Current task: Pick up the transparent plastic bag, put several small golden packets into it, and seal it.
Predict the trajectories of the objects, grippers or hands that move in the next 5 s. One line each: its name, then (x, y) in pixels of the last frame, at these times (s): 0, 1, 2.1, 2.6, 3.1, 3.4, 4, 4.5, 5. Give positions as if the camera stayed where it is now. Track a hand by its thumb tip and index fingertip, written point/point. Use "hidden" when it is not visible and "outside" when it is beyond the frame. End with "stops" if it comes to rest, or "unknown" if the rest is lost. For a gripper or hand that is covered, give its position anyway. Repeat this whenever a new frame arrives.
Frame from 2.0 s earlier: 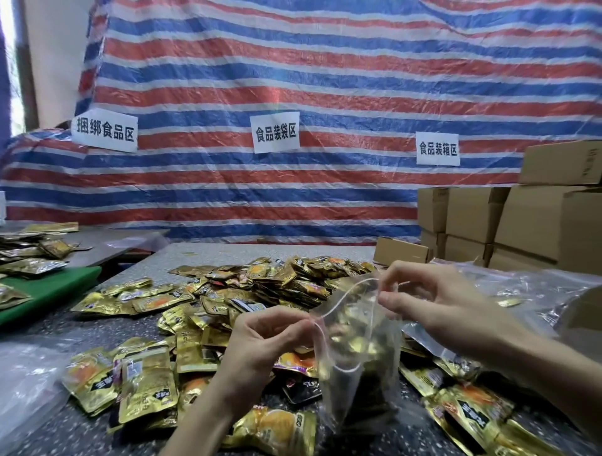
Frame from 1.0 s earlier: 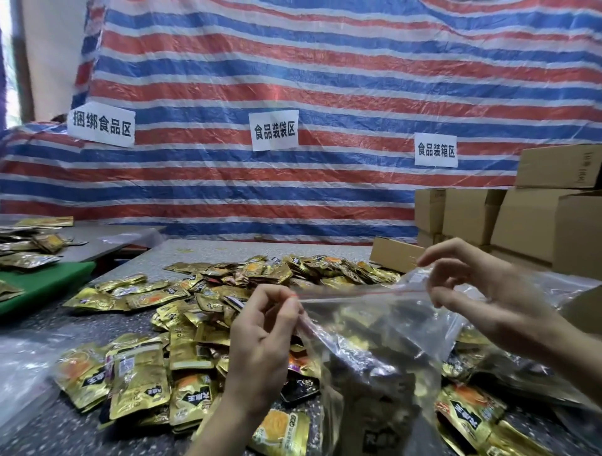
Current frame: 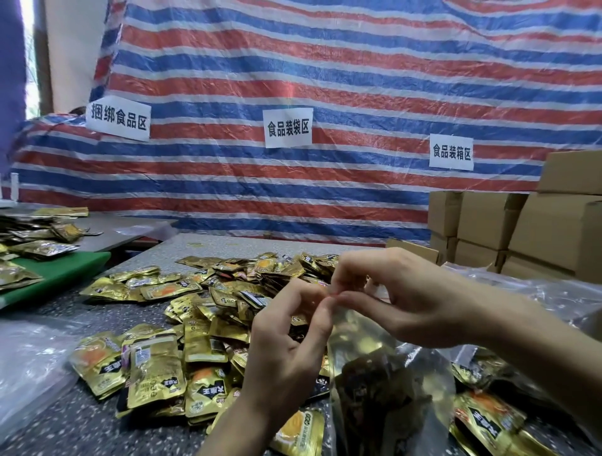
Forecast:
transparent zip bag: (390, 386) (405, 377) (410, 343) (420, 357) (402, 367) (420, 368) (488, 237) (489, 286) (487, 287)
left hand: (335, 297)/(341, 306) (323, 296)/(343, 324) (301, 288)/(312, 316) (294, 287)/(309, 314) (301, 288)/(322, 304) (301, 288)/(321, 295) (366, 338)/(374, 316) (355, 338)/(366, 321) (315, 324)/(317, 304)
right hand: (335, 302)/(335, 303) (361, 313)/(362, 316) (438, 313)/(435, 316) (444, 311)/(457, 324) (380, 447)/(359, 371) (366, 444)/(361, 394) (462, 241)/(472, 248) (472, 264)/(497, 247) (339, 337)/(343, 320)

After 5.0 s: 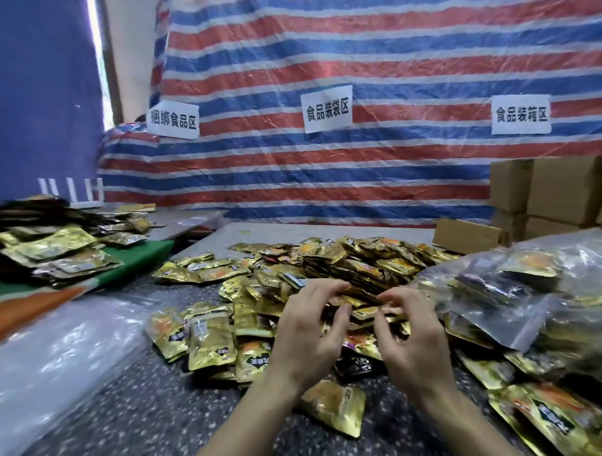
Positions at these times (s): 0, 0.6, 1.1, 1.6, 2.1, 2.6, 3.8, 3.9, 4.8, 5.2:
transparent zip bag: hidden (33, 372) (85, 327) (355, 317) (357, 374) (312, 370) (341, 383) (343, 386) (344, 343) (332, 341)
small golden packets: (362, 343) (362, 343) (362, 343) (362, 343) (362, 343) (362, 343) (401, 281) (404, 284) (331, 388) (332, 384)
left hand: (346, 304)/(349, 285) (100, 358)/(91, 356) (112, 311)/(110, 316) (404, 342)/(396, 349) (378, 330)/(367, 354) (309, 307)/(304, 331) (346, 316)/(339, 338) (347, 315)/(339, 339) (332, 278)/(334, 311) (325, 289)/(336, 312)
right hand: (374, 318)/(376, 301) (373, 324)/(370, 307) (382, 308)/(385, 300) (394, 297)/(378, 307) (356, 360)/(371, 376) (398, 293)/(398, 333) (420, 299)/(416, 296) (428, 290)/(420, 289) (394, 281)/(388, 270) (392, 264)/(384, 261)

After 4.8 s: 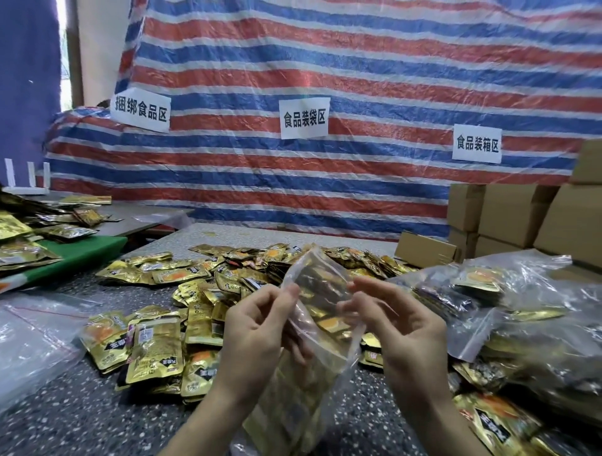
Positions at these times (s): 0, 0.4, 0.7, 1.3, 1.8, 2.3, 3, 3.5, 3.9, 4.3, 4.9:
transparent zip bag: (306, 353) (294, 350) (291, 336) (287, 346) (289, 365) (288, 365) (278, 359) (282, 344) (306, 347) (330, 346) (330, 340)
small golden packets: (290, 400) (281, 384) (275, 351) (269, 370) (274, 393) (259, 403) hidden hidden hidden hidden hidden
small golden packets: hidden hidden (369, 274) (353, 248) (341, 276) (310, 288) (276, 381) (277, 375) (302, 373) (336, 385) (335, 385)
left hand: (298, 283)/(298, 318) (290, 295)/(300, 319) (292, 288)/(298, 320) (282, 287)/(292, 317) (283, 289)/(295, 317) (279, 277)/(298, 302) (218, 255)/(236, 284) (248, 272)/(266, 280) (248, 263)/(263, 259) (259, 274)/(262, 274) (266, 268)/(275, 268)
right hand: (360, 289)/(355, 278) (359, 273)/(352, 270) (356, 291)/(359, 295) (373, 237)/(363, 231) (367, 270)/(367, 263) (313, 288)/(310, 290) (337, 290)/(328, 293) (344, 286)/(338, 272) (380, 282)/(378, 260) (399, 280)/(398, 252) (422, 292)/(409, 264)

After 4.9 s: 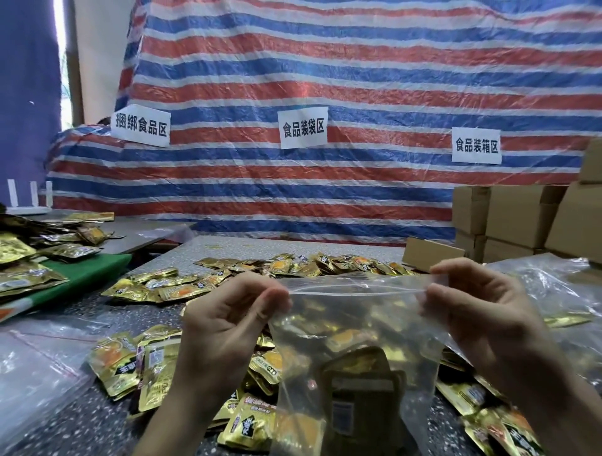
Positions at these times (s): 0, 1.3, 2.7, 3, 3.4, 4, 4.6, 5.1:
small golden packets: (365, 414) (370, 419) (333, 419) (315, 430) (310, 435) (334, 441) (360, 439) (379, 437)
left hand: (286, 291)/(292, 288) (297, 302)/(307, 304) (297, 296)/(312, 313) (286, 295)/(315, 307) (287, 296)/(310, 313) (283, 293)/(305, 317) (273, 292)/(296, 316) (267, 287)/(291, 306)
right hand: (451, 311)/(430, 278) (407, 311)/(388, 306) (351, 299)/(352, 258) (304, 304)/(309, 308) (286, 305)/(304, 305) (318, 310)/(331, 312) (388, 322)/(390, 316) (436, 332)/(447, 335)

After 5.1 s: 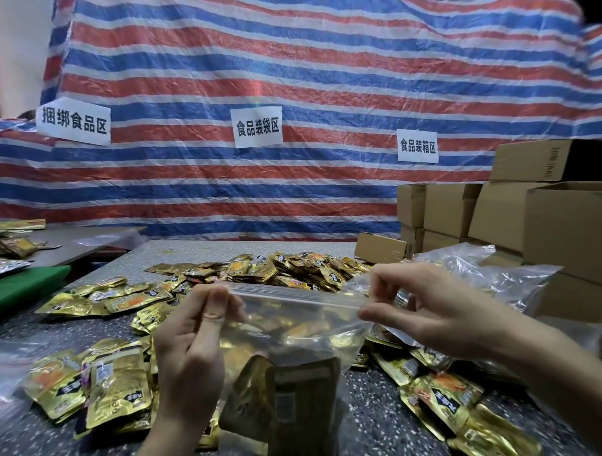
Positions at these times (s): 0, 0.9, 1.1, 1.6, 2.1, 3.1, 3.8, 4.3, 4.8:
transparent zip bag: (290, 369) (305, 361) (342, 303) (433, 254) (423, 264) stops
transparent zip bag: hidden hidden hidden hidden hidden outside (149, 269) (288, 399) (266, 374)
small golden packets: (303, 404) (306, 373) (338, 325) (415, 269) (407, 274) stops
left hand: (216, 289)/(241, 305) (244, 298)/(266, 287) (285, 320)/(261, 276) (305, 342)/(311, 315) (293, 339)/(297, 319) outside (186, 288)/(189, 285) (311, 367)/(316, 367) (306, 351)/(303, 377)
right hand: (364, 316)/(375, 318) (315, 367)/(322, 355) (352, 299)/(360, 300) (441, 257)/(473, 240) (309, 288)/(316, 279) (298, 349)/(294, 341) (318, 316)/(312, 336) (298, 338)/(303, 357) (310, 357)/(305, 368)

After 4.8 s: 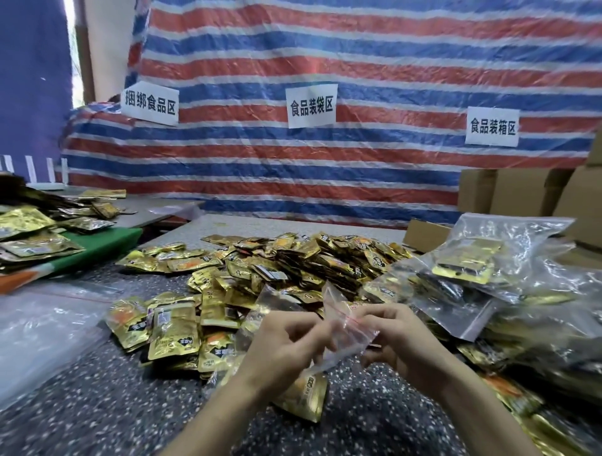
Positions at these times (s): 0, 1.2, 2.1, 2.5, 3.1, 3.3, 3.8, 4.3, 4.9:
transparent zip bag: (301, 338) (282, 334) (292, 331) (284, 329) (297, 316) (282, 313) (290, 312) (306, 291) (293, 310)
small golden packets: hidden (339, 312) (371, 238) (347, 255) (297, 335) (283, 337) (290, 355) (327, 313) (281, 349)
golden packet with orange picture: (296, 395) (296, 395) (296, 395) (296, 395) (296, 395) (296, 395) (271, 389) (418, 351) (353, 204)
left hand: (342, 322)/(337, 348) (283, 277)/(290, 310) (300, 291)/(299, 324) (295, 281)/(300, 313) (268, 262)/(285, 292) (245, 257)/(264, 287) (254, 262)/(272, 288) (252, 262)/(275, 262) (267, 257)/(293, 274)
right hand: (346, 330)/(340, 340) (340, 328)/(339, 295) (366, 239)/(366, 245) (327, 274)/(334, 269) (335, 230)/(318, 249) (327, 301)/(315, 300) (274, 403)/(277, 352) (396, 340)/(401, 361) (345, 228)/(341, 224)

